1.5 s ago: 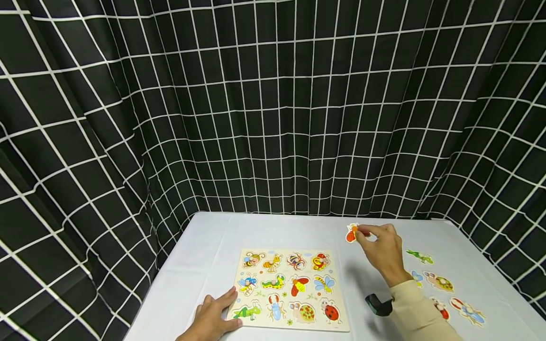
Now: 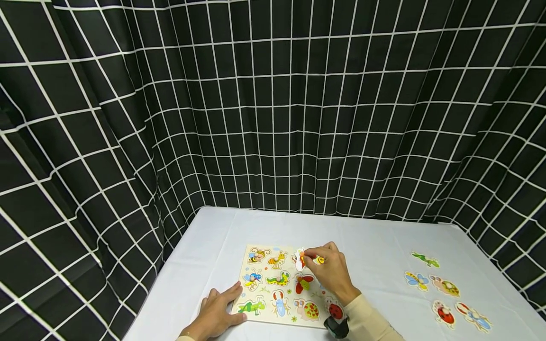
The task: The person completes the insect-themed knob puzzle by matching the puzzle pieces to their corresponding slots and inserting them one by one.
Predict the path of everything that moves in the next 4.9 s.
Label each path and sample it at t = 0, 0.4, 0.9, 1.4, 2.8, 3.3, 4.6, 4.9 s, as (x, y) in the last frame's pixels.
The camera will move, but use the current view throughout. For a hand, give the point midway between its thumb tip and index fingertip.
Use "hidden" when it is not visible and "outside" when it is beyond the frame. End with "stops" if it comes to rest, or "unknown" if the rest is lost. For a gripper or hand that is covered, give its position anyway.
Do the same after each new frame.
red-winged insect puzzle piece: (302, 260) (301, 274) (302, 282) stops
right hand: (309, 257) (307, 269) (307, 276) (307, 279) (322, 258) (376, 226) (437, 250) (433, 262)

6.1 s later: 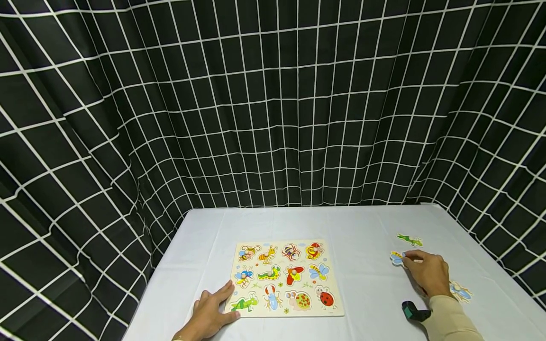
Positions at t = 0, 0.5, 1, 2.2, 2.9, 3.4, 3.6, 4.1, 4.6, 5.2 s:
blue dragonfly puzzle piece: (399, 258) (393, 247) (370, 238) (316, 266) (317, 272) stops
right hand: (410, 257) (403, 246) (380, 237) (326, 264) (325, 271) (325, 271) (324, 272) (325, 273) (335, 247) (398, 189)

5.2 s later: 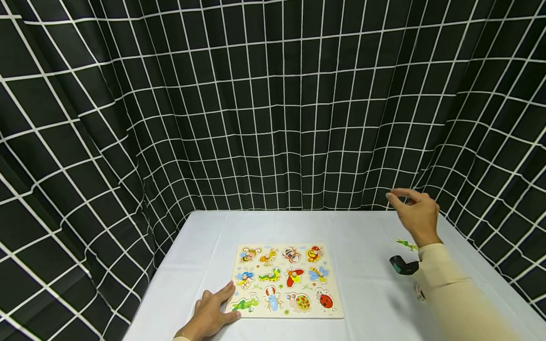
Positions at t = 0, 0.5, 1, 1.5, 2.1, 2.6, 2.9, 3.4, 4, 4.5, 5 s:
green grasshopper puzzle piece: (408, 244) (408, 244) (408, 244) (408, 244) (406, 243) (405, 242) (401, 237) (378, 229) (341, 232) (306, 243) (267, 264)
right hand: (396, 194) (421, 199) (422, 223) (421, 232) (417, 243) (416, 242) (413, 237) (389, 228) (352, 231) (315, 242) (276, 264)

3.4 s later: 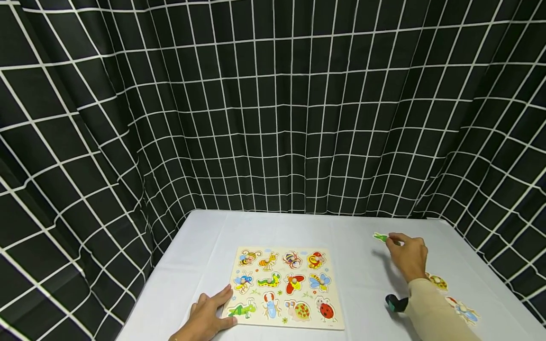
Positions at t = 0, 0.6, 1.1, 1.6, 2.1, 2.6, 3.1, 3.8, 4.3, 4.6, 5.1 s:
green grasshopper puzzle piece: (384, 238) (345, 239) (308, 249) (267, 270) (244, 290) (239, 306) (239, 308) (238, 310) (242, 308) stops
right hand: (395, 237) (357, 239) (318, 249) (276, 271) (252, 290) (247, 301) (245, 307) (247, 298) (293, 254) (341, 241) (426, 250)

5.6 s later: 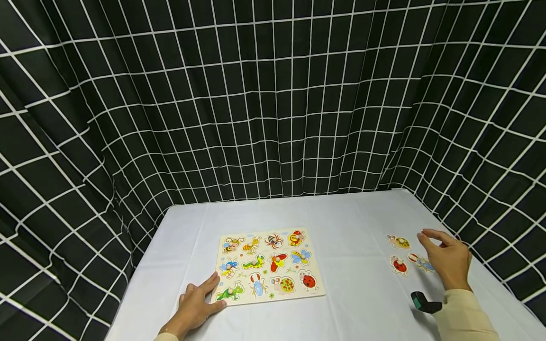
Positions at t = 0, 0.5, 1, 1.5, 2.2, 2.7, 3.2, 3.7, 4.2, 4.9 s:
blue stag beetle puzzle piece: (421, 262) (421, 262) (419, 261) (416, 253) (361, 234) (309, 236) (273, 248) (254, 264) (254, 276) (254, 284)
right hand: (428, 233) (433, 252) (429, 258) (425, 253) (370, 233) (318, 234) (281, 247) (258, 265) (259, 275) (259, 282)

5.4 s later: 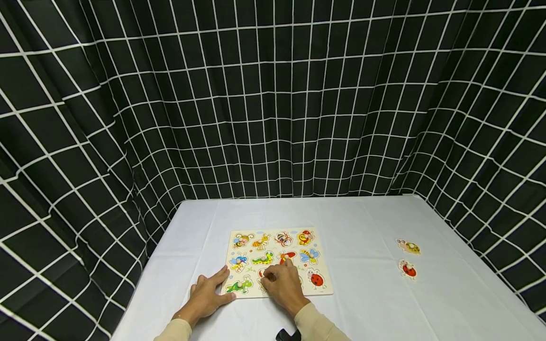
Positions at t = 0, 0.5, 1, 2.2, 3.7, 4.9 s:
spotted snail puzzle piece: (409, 246) (409, 246) (409, 246) (409, 246) (407, 241) (372, 216)
right hand: (267, 278) (272, 264) (305, 232) (419, 221) (418, 240) (382, 212)

